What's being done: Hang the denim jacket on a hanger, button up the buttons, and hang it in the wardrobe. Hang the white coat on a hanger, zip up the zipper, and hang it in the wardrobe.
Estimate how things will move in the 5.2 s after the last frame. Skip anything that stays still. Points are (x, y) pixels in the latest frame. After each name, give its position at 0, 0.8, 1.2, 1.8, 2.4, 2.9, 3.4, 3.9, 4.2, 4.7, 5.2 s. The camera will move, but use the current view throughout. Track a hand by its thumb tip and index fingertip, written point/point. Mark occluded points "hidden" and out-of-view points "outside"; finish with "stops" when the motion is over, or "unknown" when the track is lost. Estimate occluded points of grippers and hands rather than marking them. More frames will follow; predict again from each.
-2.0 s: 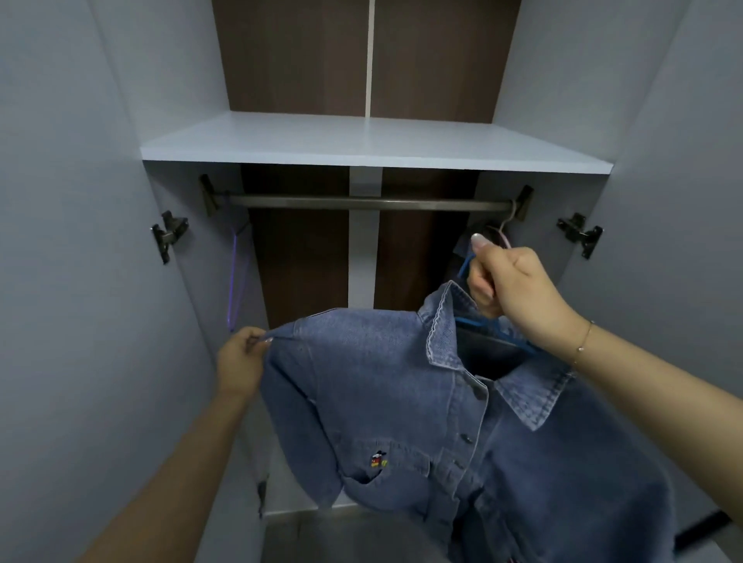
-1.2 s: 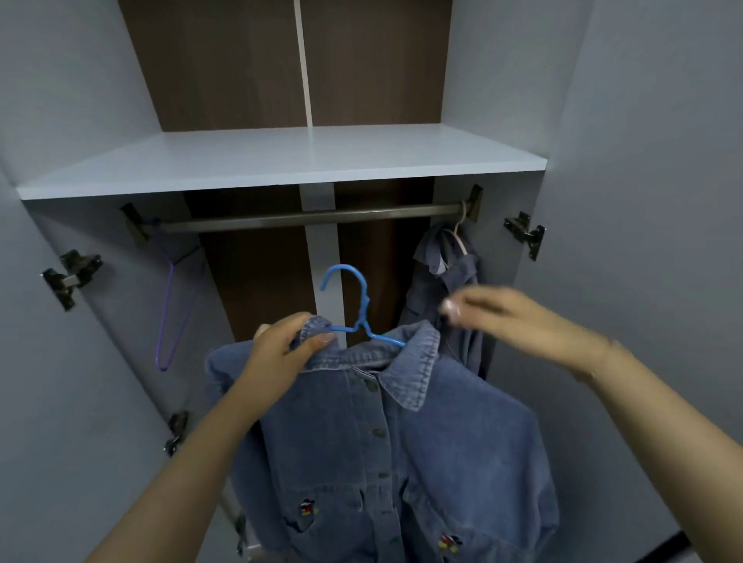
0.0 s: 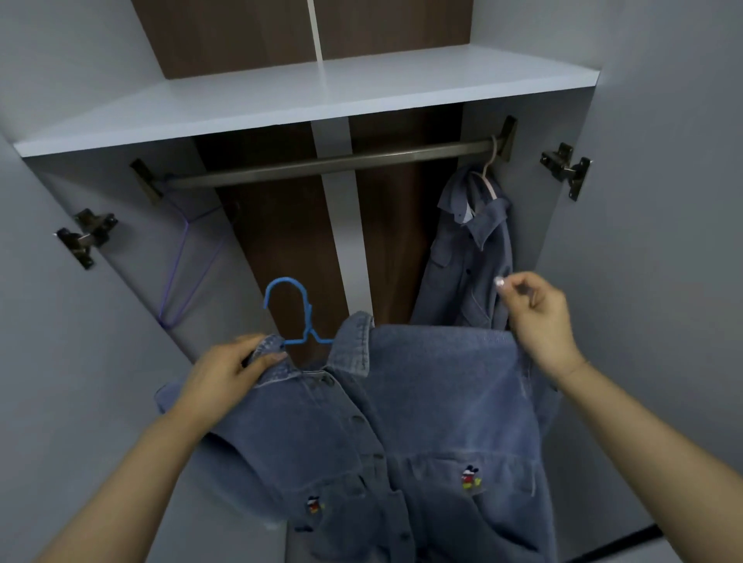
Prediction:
blue denim jacket with cartoon patches: (377, 435) (371, 384) (376, 401) (412, 395) (453, 300) stops
blue plastic hanger: (310, 333) (361, 301) (341, 296) (396, 269) (451, 174) (453, 185) stops
left hand: (279, 354)/(277, 360) (325, 306)/(321, 314) (311, 301)/(315, 296) (332, 285)/(329, 258) (379, 224)/(384, 205) (381, 242)/(380, 219) (401, 389)/(408, 338) outside unknown
right hand: (500, 279)/(500, 293) (460, 334)/(459, 323) (437, 319)/(427, 333) (428, 316)/(442, 339) (456, 201)/(457, 212) (443, 253)/(461, 223) (481, 430)/(527, 387) unknown

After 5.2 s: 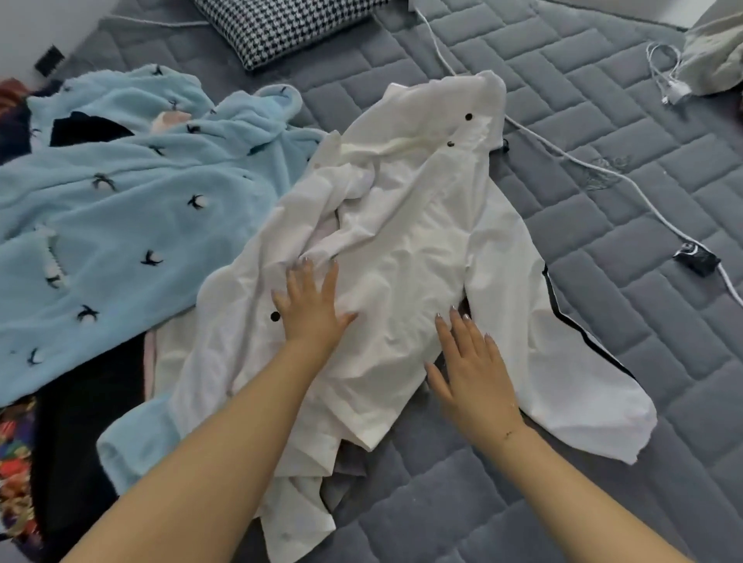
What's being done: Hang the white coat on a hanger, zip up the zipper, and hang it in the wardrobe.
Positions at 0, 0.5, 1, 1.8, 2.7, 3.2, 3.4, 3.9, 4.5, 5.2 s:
white coat with black sleeve stripes: (389, 273) (404, 318) (431, 406) outside hidden hidden hidden hidden hidden hidden
left hand: (356, 309)/(331, 261) (402, 386)/(409, 364) (367, 401)/(374, 382) (378, 438)/(369, 417) unknown
right hand: (428, 357)/(443, 310) (429, 309)/(451, 304) (450, 426)/(449, 438) (442, 457)/(434, 405) unknown

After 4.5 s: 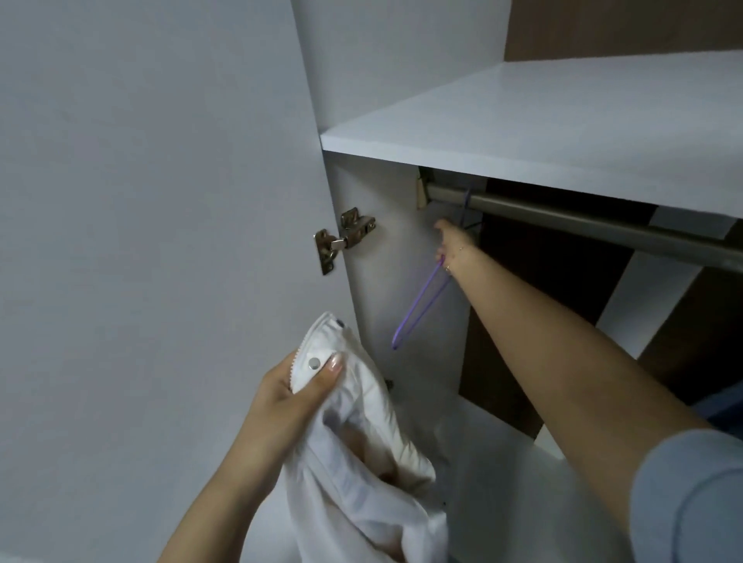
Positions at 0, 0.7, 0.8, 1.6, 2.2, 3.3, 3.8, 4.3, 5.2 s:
white coat with black sleeve stripes: (360, 464) outside outside outside outside outside outside outside outside
purple wire hanger: (439, 273) (584, 550) outside outside (489, 492) (376, 495) (413, 326) (395, 324) (413, 520)
left hand: (339, 360)/(347, 367) (351, 404)/(343, 411) (347, 415)/(334, 427) outside (408, 524)/(389, 503) outside/(321, 531) (325, 451)/(340, 421) (308, 431)/(329, 430) (325, 549)/outside
right hand: (431, 223)/(434, 230) (604, 539)/outside outside outside (502, 498)/outside (580, 429)/(547, 421) (642, 548)/(653, 515) outside outside/(716, 517)

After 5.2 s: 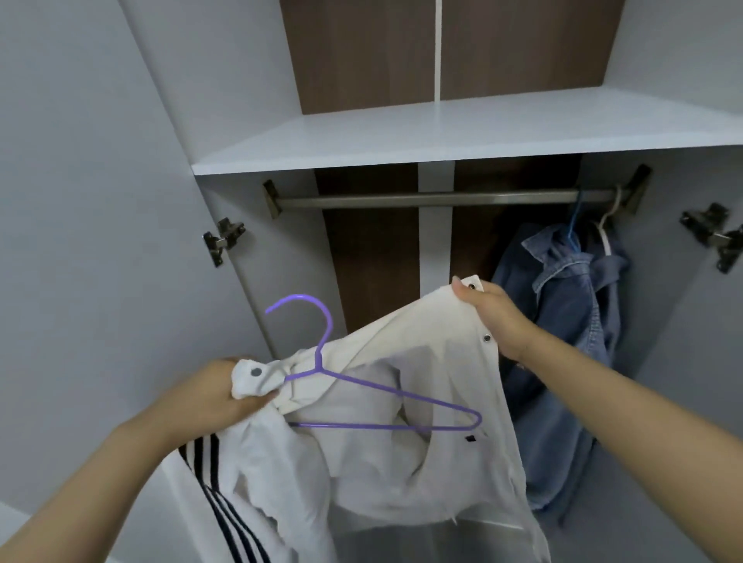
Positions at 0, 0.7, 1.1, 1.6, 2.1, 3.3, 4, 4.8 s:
white coat with black sleeve stripes: (360, 435) (373, 446) (409, 474) (423, 461) (407, 459) (379, 409) (422, 60) (431, 162)
purple wire hanger: (331, 395) (377, 375) (391, 412) (418, 414) (425, 379) (382, 323) outside (427, 102)
left hand: (277, 391)/(269, 399) (316, 363)/(315, 356) (334, 394)/(335, 388) (340, 395)/(361, 376) (341, 366)/(356, 342) (336, 321)/(327, 306) outside (422, 85)/(411, 50)
right hand: (452, 279)/(443, 291) (475, 308)/(482, 333) (522, 459)/(497, 454) (527, 385)/(533, 391) (509, 416)/(510, 404) (449, 271)/(459, 252) outside (431, 93)/(434, 77)

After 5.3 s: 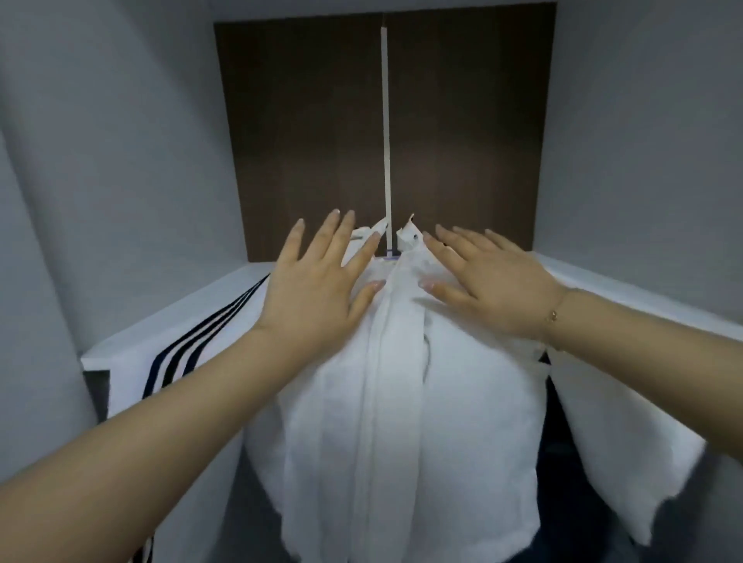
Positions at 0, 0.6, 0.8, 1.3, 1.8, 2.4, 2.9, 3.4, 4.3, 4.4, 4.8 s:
white coat with black sleeve stripes: (401, 400) (401, 400) (388, 394) (390, 403) (385, 396) (387, 408) (376, 414) (385, 424) (389, 430) stops
left hand: (379, 273)/(375, 225) outside/(314, 539) outside outside outside unknown
right hand: (426, 279)/(424, 230) outside (388, 545)/outside outside outside outside outside outside outside stops

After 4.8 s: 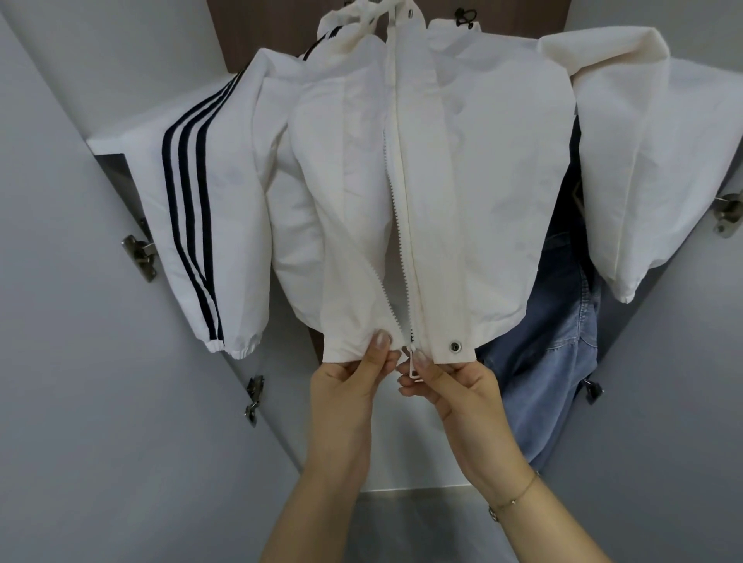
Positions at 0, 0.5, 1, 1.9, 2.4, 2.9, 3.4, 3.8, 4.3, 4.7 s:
white coat with black sleeve stripes: (406, 197) (407, 198) (407, 199) (412, 190) (424, 185) (418, 201) (415, 196) (414, 194) (422, 181) (431, 183)
left hand: (386, 338)/(391, 327) (407, 355)/(410, 352) (409, 383)/(386, 399) (354, 195)/(360, 209) (409, 146)/(397, 170) (381, 61)/(379, 89) (369, 11)/(372, 39) outside/(370, 24) outside outside
right hand: (420, 358)/(404, 351) (422, 353)/(417, 357) (436, 337)/(432, 364) (443, 347)/(433, 364) (398, 213)/(437, 242) (406, 174)/(459, 188) (422, 194)/(467, 206) (394, 86)/(425, 99) (391, 22)/(419, 36) (398, 82)/(434, 104)

